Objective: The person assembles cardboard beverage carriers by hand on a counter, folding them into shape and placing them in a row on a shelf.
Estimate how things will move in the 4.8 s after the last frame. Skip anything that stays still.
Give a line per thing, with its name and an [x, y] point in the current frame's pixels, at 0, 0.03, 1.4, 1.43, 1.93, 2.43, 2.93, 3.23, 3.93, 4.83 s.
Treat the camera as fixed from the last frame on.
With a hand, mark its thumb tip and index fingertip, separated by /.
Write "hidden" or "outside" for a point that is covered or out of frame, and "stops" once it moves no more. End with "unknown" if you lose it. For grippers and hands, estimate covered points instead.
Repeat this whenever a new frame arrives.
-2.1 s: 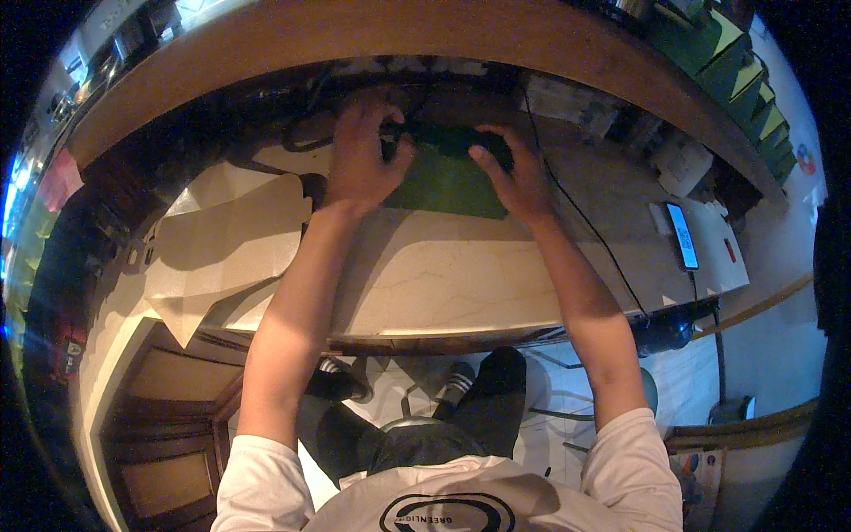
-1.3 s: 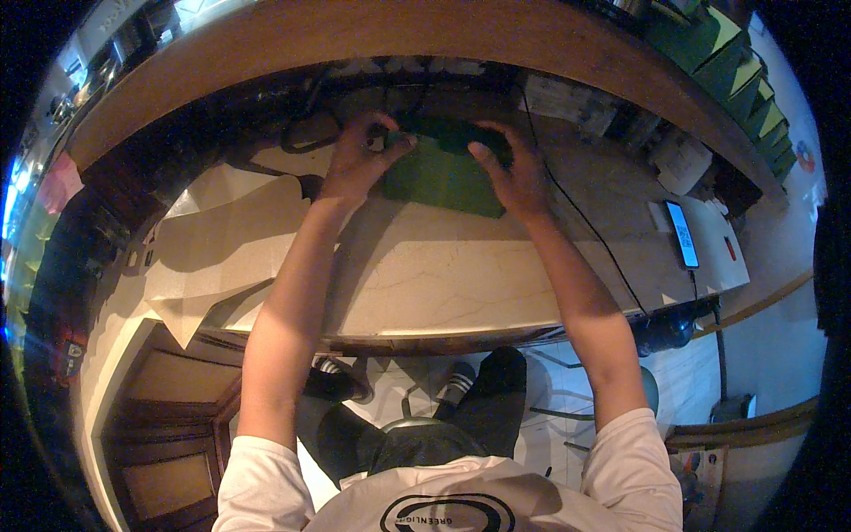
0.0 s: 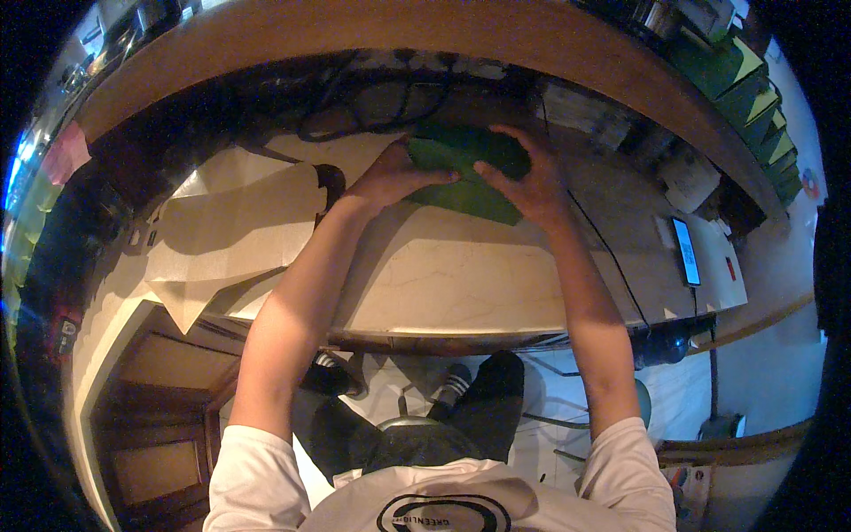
left hand: [455, 181]/[441, 147] [457, 182]/[444, 150] [437, 126]/[421, 119] [436, 125]/[421, 120] [409, 121]/[418, 125] [459, 157]/[421, 122] [451, 158]/[430, 121] [447, 161]/[432, 123] [441, 171]/[431, 134] [443, 163]/[434, 130]
right hand: [475, 168]/[494, 128] [475, 168]/[494, 129] [477, 173]/[493, 131] [477, 172]/[492, 133] [507, 141]/[514, 123] [466, 169]/[493, 137] [475, 167]/[493, 131] [475, 170]/[492, 132] [478, 179]/[491, 140] [487, 180]/[505, 139]

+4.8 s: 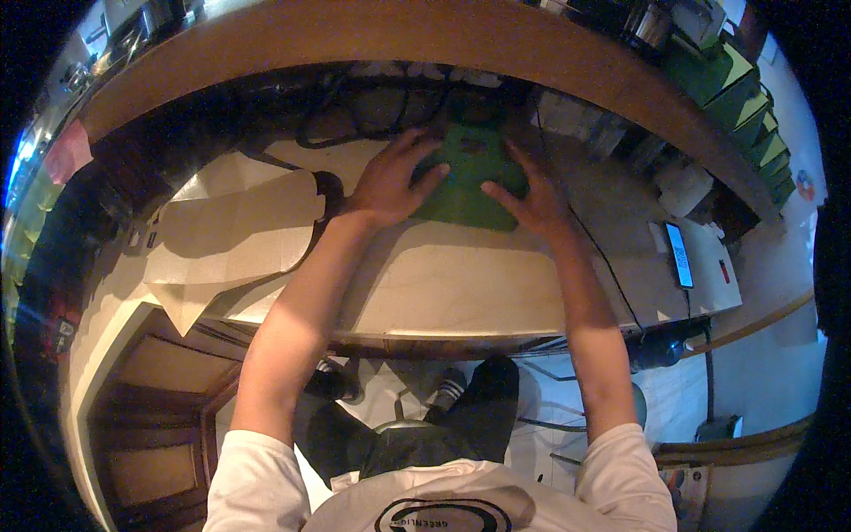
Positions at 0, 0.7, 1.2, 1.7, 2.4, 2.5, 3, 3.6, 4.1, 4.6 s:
green cardboard carrier: [468, 180] [457, 172] [483, 190] [470, 188] [808, 262] [809, 243] [774, 184] [793, 200] stops
left hand: [439, 168]/[431, 135] [429, 150]/[414, 134] [465, 204]/[461, 153] [427, 172]/[430, 164] [428, 180]/[428, 169] [446, 185]/[442, 173] [425, 192]/[431, 181] [444, 196]/[452, 182] [370, 304]/[370, 262] [222, 339]/[218, 310]
right hand: [483, 185]/[500, 144] [518, 167]/[517, 161] [503, 166]/[503, 135] [492, 232]/[502, 187] [791, 280]/[794, 301] [801, 260]/[806, 280] [781, 190]/[788, 196] unknown

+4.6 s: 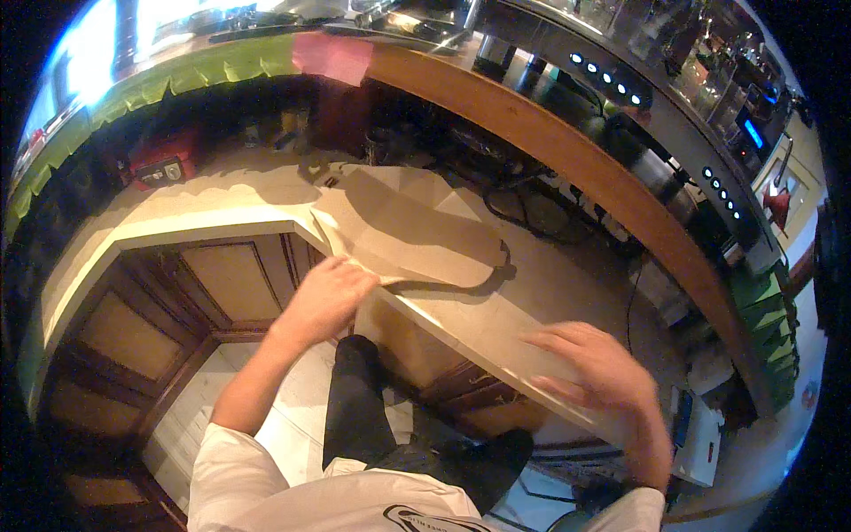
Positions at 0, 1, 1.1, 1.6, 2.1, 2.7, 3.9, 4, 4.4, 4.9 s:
green and brown cardboard carrier blank: hidden hidden hidden [503, 323] [505, 324] [563, 318] [581, 363] [582, 364] [588, 368] [581, 365]
stack of flat cardboard blanks: [412, 229] [481, 306] [486, 310] [484, 329] [485, 329] [501, 325] [446, 255] stops
left hand: [365, 301]/[382, 280] [432, 360]/[437, 354] [435, 361]/[439, 355] [441, 353]/[450, 350] [439, 347]/[445, 346] [471, 406]/[496, 399] [530, 402]/[559, 383] [530, 388]/[557, 371] [539, 382]/[561, 366] [551, 418]/[572, 387]
right hand: [538, 383]/[530, 337] [512, 376]/[509, 368] [517, 381]/[513, 374] [517, 384]/[508, 369] [515, 383]/[503, 369] [613, 351]/[618, 338] [587, 411]/[593, 406] [588, 403]/[596, 397] [537, 418]/[552, 401] [562, 423]/[572, 406]

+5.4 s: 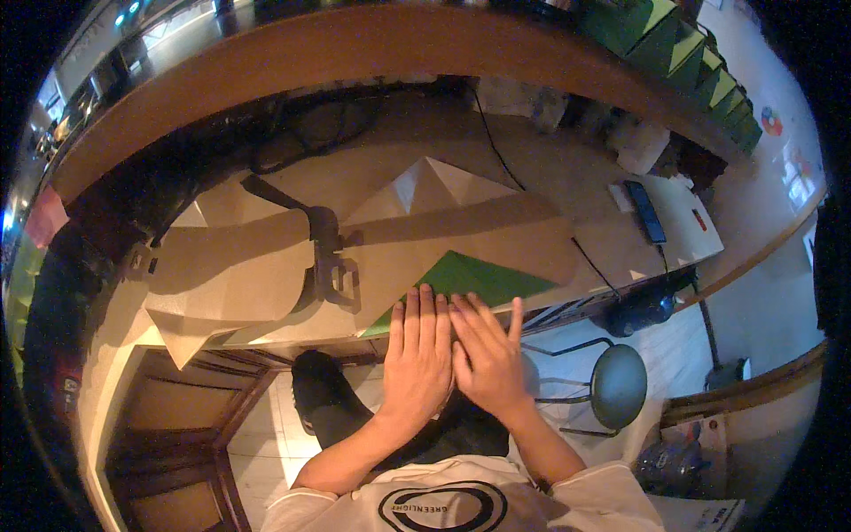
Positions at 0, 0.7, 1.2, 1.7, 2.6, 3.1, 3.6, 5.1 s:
green and brown cardboard carrier blank: [449, 246] [456, 243] [461, 244] [455, 243] [442, 265] [421, 254] [462, 255] [458, 244]
left hand: [445, 349]/[433, 297] [479, 330]/[470, 287] [473, 296]/[461, 255] [495, 353]/[485, 302] [395, 464]/[393, 440] [364, 349]/[373, 309] [321, 315]/[301, 279] [432, 297]/[423, 252]
right hand: [468, 343]/[462, 306] [491, 332]/[487, 296] [535, 324]/[533, 290] [540, 321]/[542, 287] [513, 323]/[538, 281] [446, 378]/[438, 347] [532, 329]/[525, 330] [474, 333]/[491, 294]

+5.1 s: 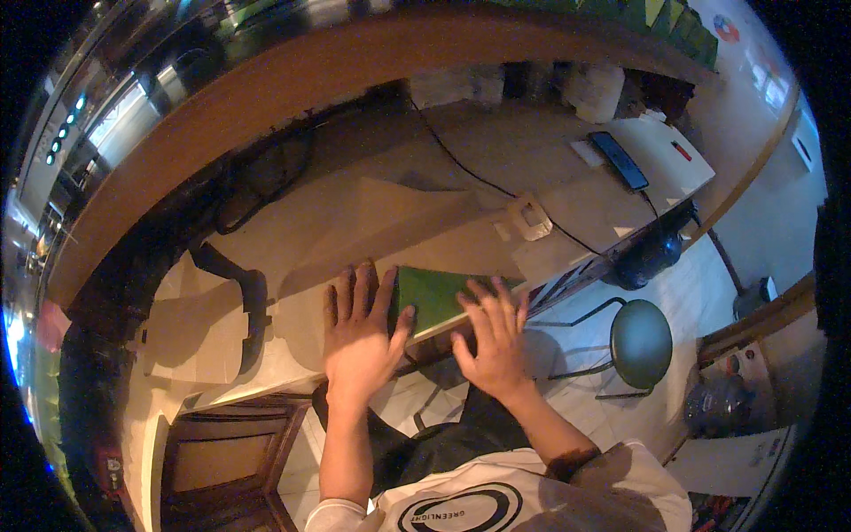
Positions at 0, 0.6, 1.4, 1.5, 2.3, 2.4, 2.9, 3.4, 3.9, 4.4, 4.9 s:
green and brown cardboard carrier blank: [419, 253] [400, 255] [387, 258] [387, 258] [388, 263] [384, 262] [389, 266] [388, 262] [389, 260] [385, 263] [405, 259]
left hand: [406, 312]/[385, 271] [405, 307]/[388, 271] [405, 313]/[389, 275] [406, 314]/[389, 277] outside outside [355, 389]/[339, 362] [361, 369]/[340, 359] [365, 369]/[346, 359] stops
right hand: [462, 336]/[466, 294] [489, 321]/[489, 280] [424, 313]/[417, 278] [425, 315]/[419, 279] [422, 294]/[419, 270] [419, 294]/[415, 269] [421, 302]/[415, 277] [382, 383]/[364, 337] [424, 365]/[402, 327] [445, 354]/[437, 311] [548, 263]/[556, 235]

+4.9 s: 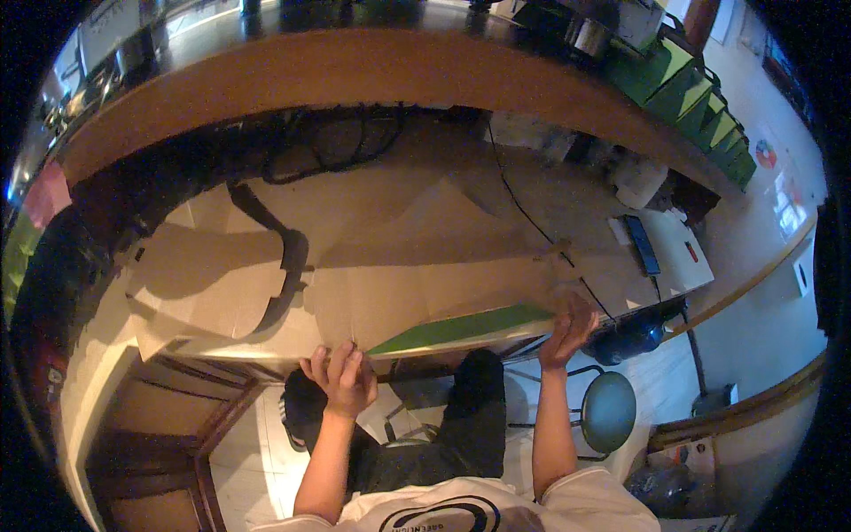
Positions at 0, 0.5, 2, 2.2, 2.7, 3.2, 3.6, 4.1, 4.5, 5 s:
green and brown cardboard carrier blank: [445, 273] [438, 279] [433, 273] [433, 273] [430, 273] [430, 262] [433, 261] [428, 259] stops
right hand: [566, 314]/[578, 292] [559, 324]/[554, 302] [558, 322]/[552, 301] [557, 322]/[551, 301] [533, 341]/[544, 315] [405, 380]/[411, 330] [448, 358]/[467, 309] [389, 397]/[394, 344] [372, 404]/[371, 351] [385, 396]/[378, 347]

